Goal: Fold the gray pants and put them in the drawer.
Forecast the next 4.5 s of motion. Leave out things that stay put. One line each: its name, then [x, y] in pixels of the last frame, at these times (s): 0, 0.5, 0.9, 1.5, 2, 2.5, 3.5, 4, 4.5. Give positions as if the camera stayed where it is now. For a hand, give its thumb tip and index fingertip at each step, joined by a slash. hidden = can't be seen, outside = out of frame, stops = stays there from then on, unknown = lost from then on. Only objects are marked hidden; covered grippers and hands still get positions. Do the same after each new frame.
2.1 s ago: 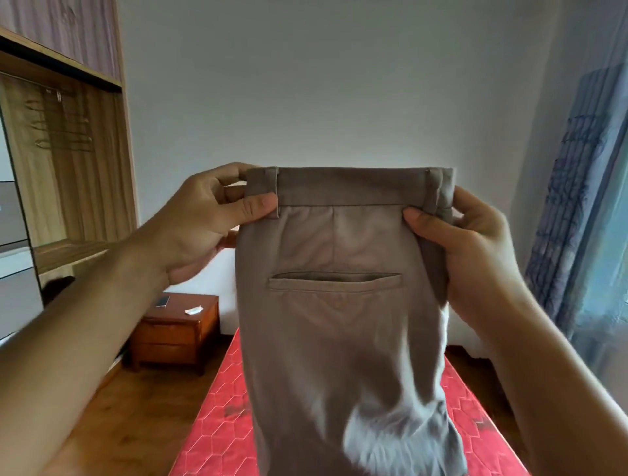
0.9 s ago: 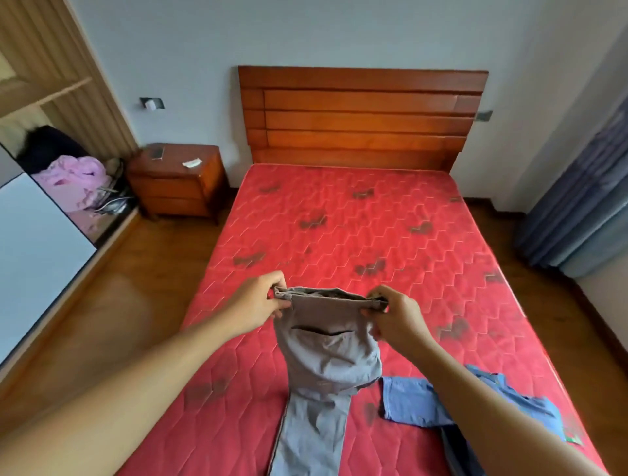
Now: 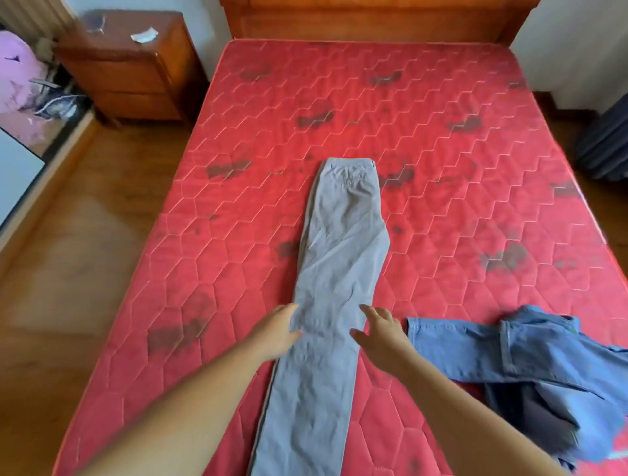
gray pants: [332, 294] [329, 307] [328, 311] [341, 320] [342, 326] [344, 317] [345, 279] [349, 337] [347, 339]
left hand: [300, 330]/[294, 302] [282, 396]/[273, 375] [275, 411]/[272, 385] [295, 432]/[290, 439] outside [301, 462]/[311, 437] [316, 351]/[312, 349] [313, 462]/[308, 452] [321, 397]/[310, 372]
right hand: [352, 330]/[363, 305] [334, 416]/[344, 406] [325, 433]/[326, 421] [358, 446]/[357, 454] outside outside/[371, 440] [374, 374]/[373, 366] [372, 471]/[372, 473] [373, 389]/[373, 388]

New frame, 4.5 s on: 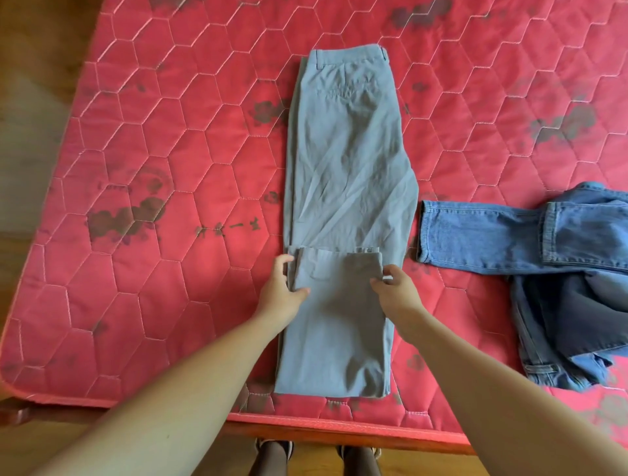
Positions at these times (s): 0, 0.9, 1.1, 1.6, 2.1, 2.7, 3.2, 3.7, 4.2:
gray pants: [343, 224] [347, 184] [345, 180] [346, 190] [345, 238] [346, 236] [338, 233] [330, 236] [331, 234]
left hand: [308, 290]/[295, 264] [303, 150]/[296, 135] [307, 186]/[296, 184] [302, 286]/[303, 282] [298, 297]/[287, 308] [305, 259]/[292, 266] [290, 251]/[282, 266] [276, 257]/[278, 258] [325, 267]/[307, 215]
right hand: [373, 283]/[374, 281] [393, 162]/[395, 156] [377, 201]/[379, 204] [379, 290]/[383, 290] [376, 310]/[379, 313] [379, 273]/[379, 269] [372, 274]/[372, 273] [361, 270]/[361, 274] [387, 253]/[381, 261]

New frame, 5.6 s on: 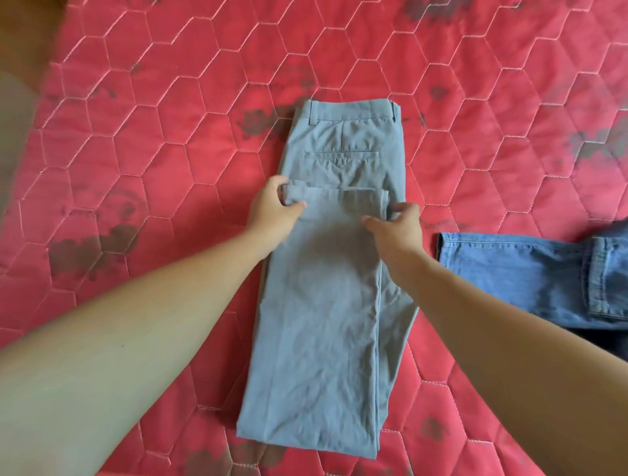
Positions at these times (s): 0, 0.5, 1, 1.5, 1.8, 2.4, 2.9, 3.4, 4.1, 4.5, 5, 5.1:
gray pants: [331, 280] [332, 278] [333, 279] [332, 265] [333, 261] [335, 276] [338, 274] [337, 268] [344, 217] [341, 225] [340, 295] [338, 291]
left hand: [303, 204]/[289, 179] [303, 210]/[292, 174] [298, 204]/[293, 206] [298, 175]/[282, 147] [272, 271]/[269, 260] [265, 380]/[250, 386] [294, 428]/[305, 371] [248, 399]/[253, 393] [289, 232]/[292, 219] [288, 266]/[290, 250] [280, 332]/[287, 322] [277, 314]/[286, 302]
right hand: [368, 214]/[387, 210] [372, 206]/[374, 203] [375, 221]/[378, 234] [369, 178]/[369, 188] [357, 301]/[357, 301] [376, 408]/[379, 380] [313, 430]/[320, 372] [375, 420]/[369, 413] [385, 258]/[388, 246] [380, 284]/[375, 281] [391, 361]/[383, 357] [397, 343]/[389, 340]

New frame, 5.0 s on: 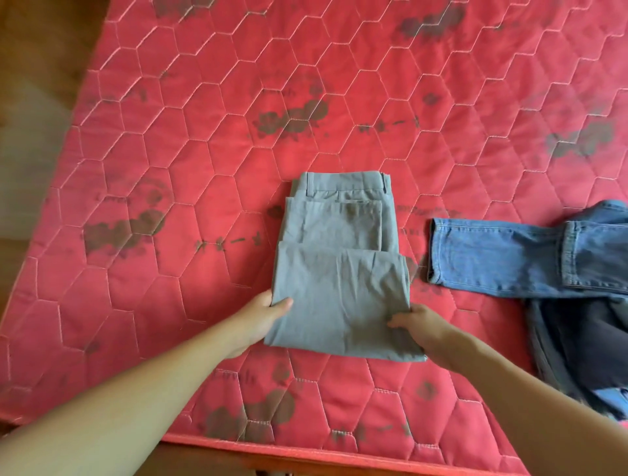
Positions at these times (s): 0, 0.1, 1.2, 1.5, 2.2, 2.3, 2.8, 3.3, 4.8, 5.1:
gray pants: [343, 270] [343, 263] [342, 241] [342, 243] [342, 252] [340, 253] [340, 348] [343, 309] [339, 244] [338, 247]
left hand: [291, 300]/[297, 294] [289, 282]/[297, 273] [321, 257]/[319, 221] [314, 271]/[312, 233] [327, 200]/[322, 168] [327, 202]/[319, 173] [320, 297]/[310, 270] [296, 259]/[291, 246] [316, 222]/[314, 202] [318, 219]/[315, 190]
right hand: [389, 326]/[382, 324] [394, 308]/[387, 306] [344, 254]/[355, 218] [350, 285]/[369, 248] [341, 197]/[358, 169] [341, 201]/[359, 174] [348, 304]/[362, 266] [392, 260]/[385, 251] [349, 224]/[350, 214] [342, 222]/[352, 191]

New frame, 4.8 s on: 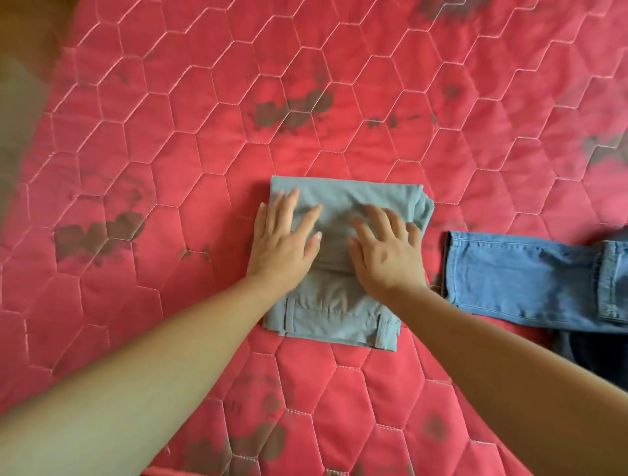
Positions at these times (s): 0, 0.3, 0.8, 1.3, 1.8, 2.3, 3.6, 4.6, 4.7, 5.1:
gray pants: [341, 260] [341, 261] [344, 261] [341, 268] [341, 167] hidden hidden hidden hidden hidden
left hand: [316, 235]/[314, 210] [319, 228]/[316, 195] [311, 265]/[304, 230] [293, 261]/[294, 234] [221, 145]/[252, 57] unknown
right hand: [354, 238]/[356, 225] [346, 234]/[358, 198] [346, 269]/[363, 233] [380, 274]/[390, 248] [442, 116]/[441, 62] unknown

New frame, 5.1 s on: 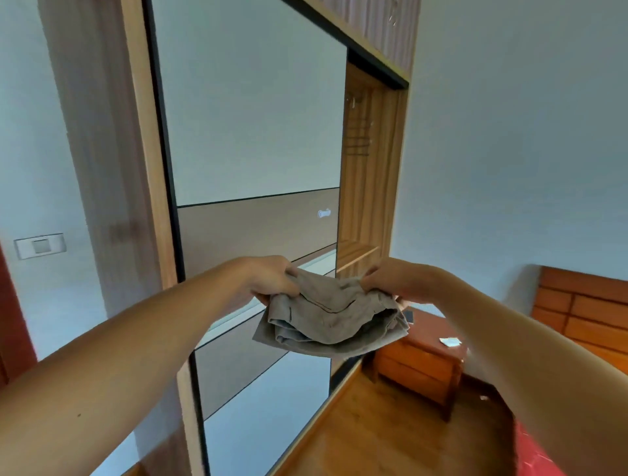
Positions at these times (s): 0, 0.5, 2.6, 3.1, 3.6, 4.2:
gray pants: [329, 314] [374, 263] [339, 238] [327, 241] [323, 245] [320, 247]
left hand: [296, 292]/[303, 287] [356, 247]/[359, 241] [335, 236]/[325, 233] [322, 242]/[312, 238] [317, 244]/[309, 240] [316, 245]/[306, 244]
right hand: [358, 286]/[363, 293] [400, 249]/[402, 254] [344, 229]/[339, 228] [333, 233]/[329, 234] [328, 241]/[327, 240] [320, 242]/[317, 240]

